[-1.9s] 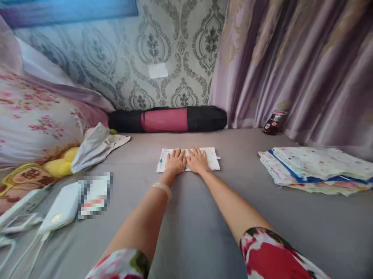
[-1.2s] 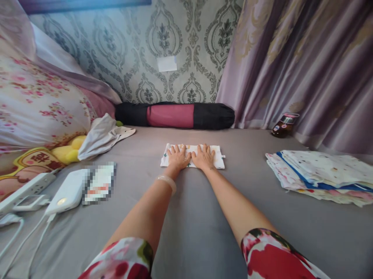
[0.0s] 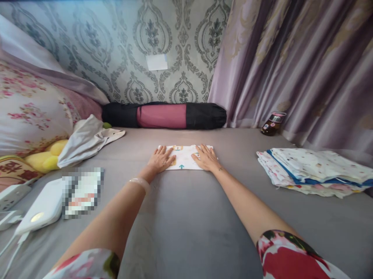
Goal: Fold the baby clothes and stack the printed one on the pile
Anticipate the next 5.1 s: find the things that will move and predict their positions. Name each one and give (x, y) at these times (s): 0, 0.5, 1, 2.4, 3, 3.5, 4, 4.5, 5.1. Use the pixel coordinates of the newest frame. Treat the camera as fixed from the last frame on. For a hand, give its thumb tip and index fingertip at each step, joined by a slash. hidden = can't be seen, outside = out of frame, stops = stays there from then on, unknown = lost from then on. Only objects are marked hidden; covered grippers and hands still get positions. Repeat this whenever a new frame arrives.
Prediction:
right hand: (193, 155)/(196, 147) (196, 153)/(202, 146) (196, 153)/(201, 146) (183, 155)/(182, 148) (178, 153)/(180, 147) (174, 154)/(176, 148) (165, 153)/(169, 147) (158, 154)/(160, 147) (163, 149)/(161, 144)

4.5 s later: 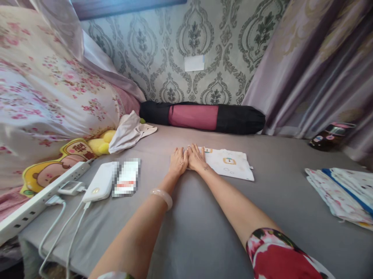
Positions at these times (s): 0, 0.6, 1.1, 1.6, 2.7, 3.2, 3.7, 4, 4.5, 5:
left hand: (186, 153)/(187, 150) (188, 153)/(189, 148) (194, 161)/(197, 153) (197, 162)/(196, 154) (197, 163)/(194, 155) (206, 157)/(200, 154) (207, 157)/(203, 149) (206, 156)/(202, 150) (202, 150)/(198, 149) unknown
right hand: (188, 154)/(189, 147) (193, 150)/(191, 144) (198, 157)/(196, 150) (207, 156)/(209, 149) (219, 158)/(222, 152) (223, 161)/(224, 153) (227, 160)/(230, 152) (229, 159)/(236, 154) (235, 154)/(236, 155) (235, 154)/(233, 153)

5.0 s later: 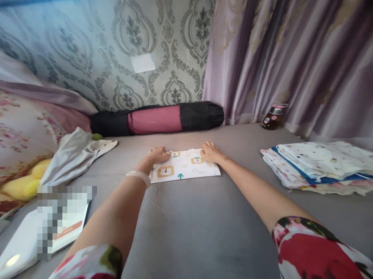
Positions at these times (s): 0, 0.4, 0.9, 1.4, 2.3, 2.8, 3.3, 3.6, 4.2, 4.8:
white lion-print baby garment: (185, 165) (184, 163) (185, 152) (186, 182) (189, 185) stops
right hand: (202, 150)/(201, 149) (206, 150)/(200, 146) (214, 140)/(208, 137) (227, 177)/(218, 176) (190, 179)/(188, 168) (189, 179)/(187, 169) (189, 180)/(186, 170) (190, 180)/(187, 170) (190, 180)/(188, 170) (191, 179)/(191, 169)

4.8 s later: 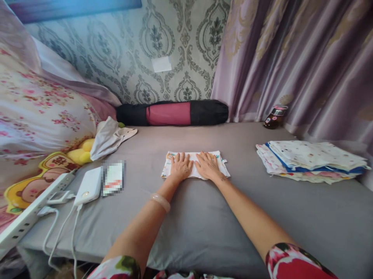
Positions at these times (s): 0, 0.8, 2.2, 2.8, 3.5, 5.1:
left hand: (192, 162)/(188, 155) (181, 160)/(177, 154) (167, 160)/(170, 155) (164, 158)/(168, 154) (167, 159)/(171, 155) (175, 167)/(176, 158)
right hand: (196, 162)/(197, 155) (205, 159)/(208, 153) (186, 161)/(189, 154) (175, 162)/(178, 155) (168, 162)/(168, 154) (202, 161)/(200, 156)

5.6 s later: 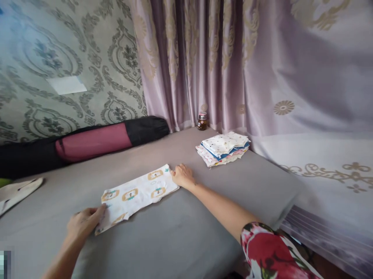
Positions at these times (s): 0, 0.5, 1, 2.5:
white lion-print baby garment: (139, 195) (139, 193) (152, 176) (222, 141)
left hand: (107, 204)/(100, 214) (112, 197)/(104, 207) (129, 171)/(121, 179) (207, 149)/(206, 153)
right hand: (173, 171)/(176, 171) (168, 175)/(171, 175) (179, 164)/(179, 165) (240, 131)/(240, 131)

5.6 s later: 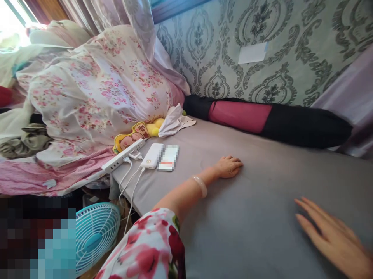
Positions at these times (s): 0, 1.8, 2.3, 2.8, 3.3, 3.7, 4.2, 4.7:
plain white long-sleeved baby shirt: (174, 121) (216, 144) (283, 168) outside outside (372, 213) (340, 210) (321, 171)
left hand: (238, 169)/(242, 167) (235, 138)/(233, 143) (285, 142)/(272, 143) (308, 184)/(293, 184) (297, 163)/(290, 161) (288, 143)/(279, 143) (271, 150)/(265, 142) (259, 87)/(255, 89)

